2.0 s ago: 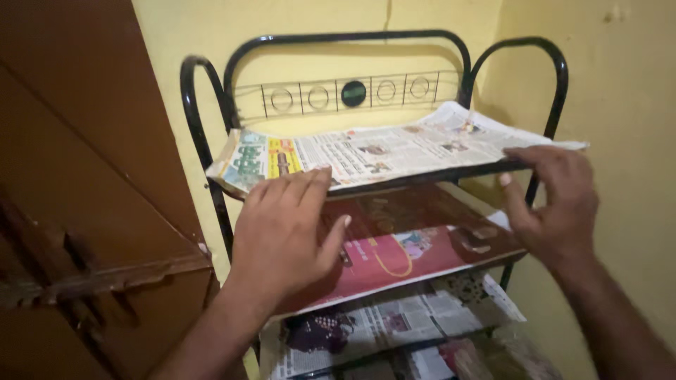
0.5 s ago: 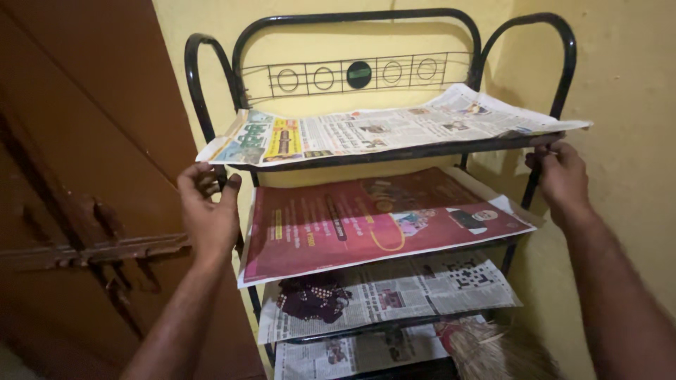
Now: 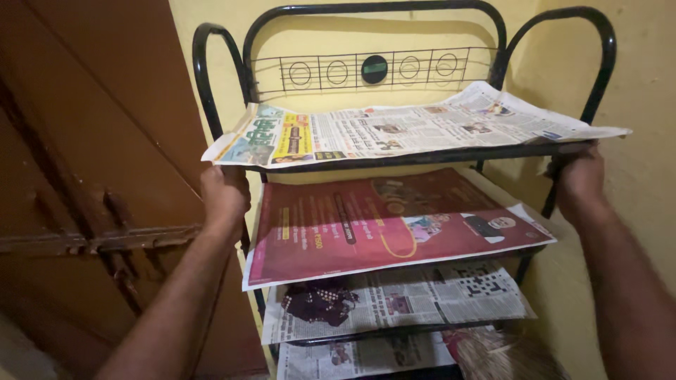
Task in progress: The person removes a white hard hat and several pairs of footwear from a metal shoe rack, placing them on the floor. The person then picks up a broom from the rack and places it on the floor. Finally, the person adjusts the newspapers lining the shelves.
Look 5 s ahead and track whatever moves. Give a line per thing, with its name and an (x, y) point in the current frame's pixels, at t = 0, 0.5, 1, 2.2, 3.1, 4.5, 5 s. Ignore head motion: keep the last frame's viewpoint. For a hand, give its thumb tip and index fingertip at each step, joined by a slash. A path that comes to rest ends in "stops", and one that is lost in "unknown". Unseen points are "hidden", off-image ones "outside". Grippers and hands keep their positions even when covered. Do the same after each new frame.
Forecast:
black metal shoe rack lined with newspapers: (389, 206) (392, 202) (390, 209) (391, 260) stops
straw hand broom: (491, 354) (491, 354) (491, 354) (491, 354) (536, 377) (505, 362) (482, 366)
left hand: (233, 150)/(244, 178) (244, 154)/(248, 163) (239, 159)/(246, 164) (261, 218)/(246, 202) outside/(465, 348) (408, 369)/(397, 357) (371, 362)/(355, 350)
right hand: (577, 139)/(560, 144) (557, 154)/(556, 148) (569, 148)/(561, 145) (533, 233)/(549, 216) (486, 341)/(486, 328) (474, 357)/(488, 330) (461, 370)/(459, 342)

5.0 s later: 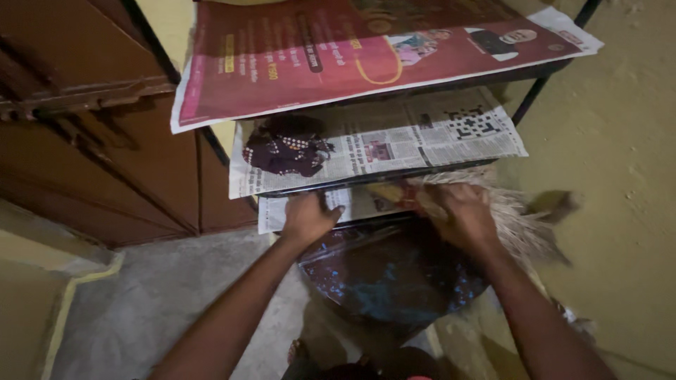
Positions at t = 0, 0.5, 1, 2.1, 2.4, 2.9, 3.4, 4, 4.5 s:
straw hand broom: (449, 206) (433, 220) (355, 243) outside outside outside outside outside outside
left hand: (341, 211)/(326, 201) (309, 232)/(306, 214) (241, 257)/(235, 243) (177, 379)/(172, 359) outside/(207, 361) outside outside outside outside
right hand: (430, 213)/(431, 188) (426, 234)/(416, 209) (397, 260)/(405, 218) outside outside outside outside outside outside

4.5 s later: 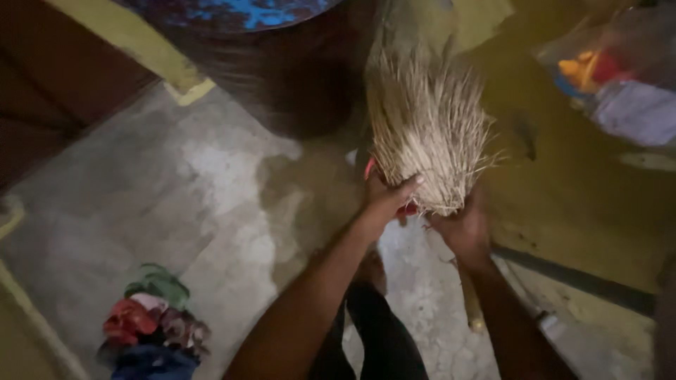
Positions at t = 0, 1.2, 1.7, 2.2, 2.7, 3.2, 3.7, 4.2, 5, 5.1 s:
straw hand broom: (431, 158) (390, 165) (385, 140) hidden hidden hidden hidden hidden hidden hidden
left hand: (418, 181)/(396, 161) (382, 189)/(366, 169) (382, 148)/(360, 123) (170, 42)/outside unknown
right hand: (427, 211)/(458, 172) (394, 195)/(401, 169) (410, 161)/(442, 125) (438, 70)/outside unknown

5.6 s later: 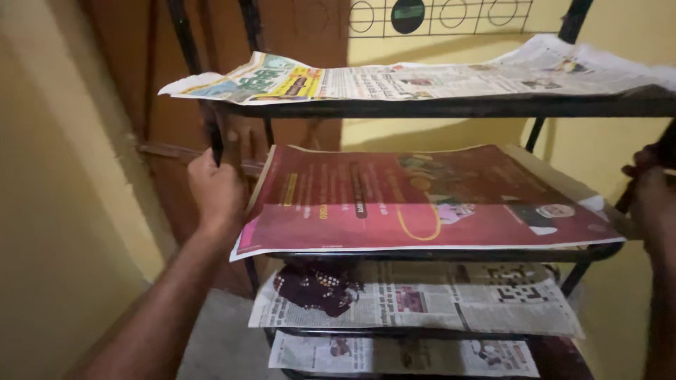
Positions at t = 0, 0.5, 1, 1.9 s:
black metal shoe rack lined with newspapers: (423, 190) (392, 179) (364, 174) (343, 174)
left hand: (233, 133)/(244, 158) (201, 144)/(208, 179) (182, 163)/(189, 205) (173, 209)/(181, 221)
right hand: (644, 163)/(642, 158) (586, 130)/(587, 121) (513, 117)/(516, 108) (510, 60)/(480, 77)

